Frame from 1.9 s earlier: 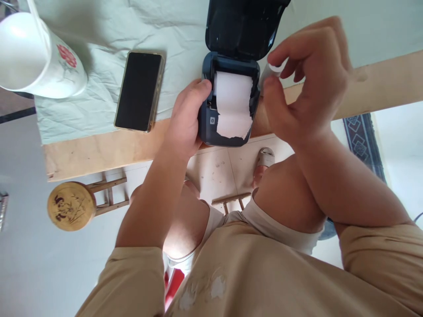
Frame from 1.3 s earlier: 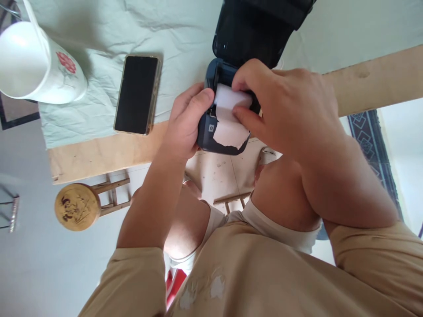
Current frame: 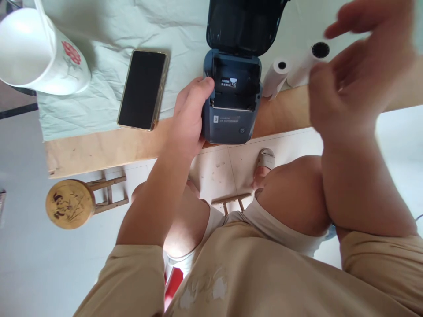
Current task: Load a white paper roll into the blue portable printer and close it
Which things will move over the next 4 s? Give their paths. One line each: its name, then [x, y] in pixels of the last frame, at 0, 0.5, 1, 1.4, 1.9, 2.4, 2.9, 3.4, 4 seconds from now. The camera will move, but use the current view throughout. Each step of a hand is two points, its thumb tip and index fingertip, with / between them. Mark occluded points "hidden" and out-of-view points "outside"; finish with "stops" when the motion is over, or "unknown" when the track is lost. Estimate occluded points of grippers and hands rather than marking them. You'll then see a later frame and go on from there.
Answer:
white paper roll with narrow core: [276, 77] [273, 73] [287, 58] [237, 84] [231, 94] [235, 95] [236, 101] [236, 125] [234, 126]
left hand: [208, 75]/[221, 86] [210, 78]/[222, 89] [210, 76]/[220, 89] [213, 78]/[215, 95] [221, 85]/[219, 62] [231, 97]/[218, 63] [235, 112]/[217, 56] [237, 115]/[219, 59] [227, 89]/[225, 70]
right hand: [308, 80]/[314, 21] [264, 95]/[266, 51] [273, 93]/[280, 8] [246, 94]/[235, 90] [232, 115]/[228, 115] [238, 112]/[234, 85] [256, 90]/[283, 1] [242, 94]/[241, 60] [231, 109]/[240, 62]

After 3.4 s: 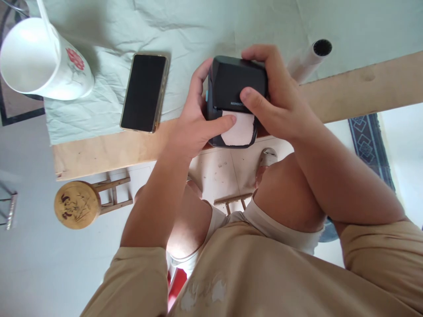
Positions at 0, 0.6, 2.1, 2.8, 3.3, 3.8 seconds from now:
white paper roll with narrow core: [238, 126] [235, 128] [232, 121] [238, 109] [239, 104] [245, 97]
left hand: [239, 116]/[220, 60] [228, 90]/[226, 71] [205, 63]/[221, 90] [205, 73]/[230, 83] [216, 72]/[222, 105] [221, 77]/[231, 102]
right hand: [243, 95]/[242, 60] [232, 110]/[241, 62] [253, 89]/[234, 95] [260, 85]/[253, 78] [243, 90]/[238, 87] [249, 105]/[238, 76]

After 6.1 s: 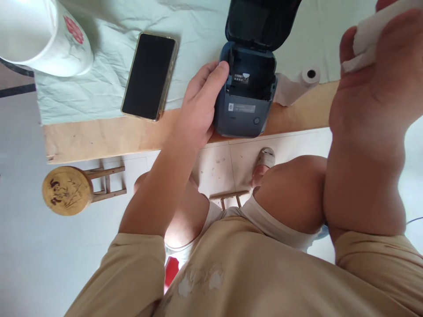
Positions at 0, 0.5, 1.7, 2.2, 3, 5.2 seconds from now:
blue portable printer: [246, 89] [243, 90] [246, 92] [246, 90] [250, 81] [243, 85]
white paper roll with wide core: [324, 41] [278, 54] [249, 94] [247, 114] [247, 114] hidden
left hand: [225, 60]/[233, 77] [227, 63]/[237, 71] [251, 94]/[242, 70] [250, 97]/[243, 71] [217, 54]/[255, 42] [226, 63]/[234, 79]

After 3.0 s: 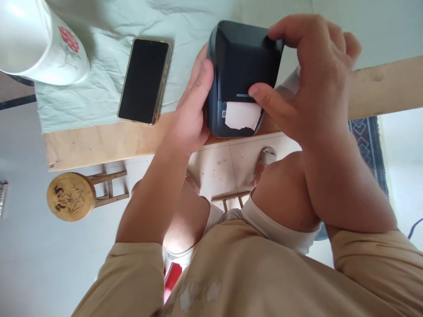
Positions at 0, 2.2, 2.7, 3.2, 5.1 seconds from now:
white paper roll with narrow core: [291, 84] [291, 84] [291, 84] [291, 84] [333, 38]
white paper roll with wide core: [242, 114] hidden hidden [342, 38] [342, 38]
left hand: [208, 55]/[246, 40] [218, 64]/[227, 80] [220, 63]/[230, 79] [218, 66]/[226, 78] [217, 66]/[226, 78]

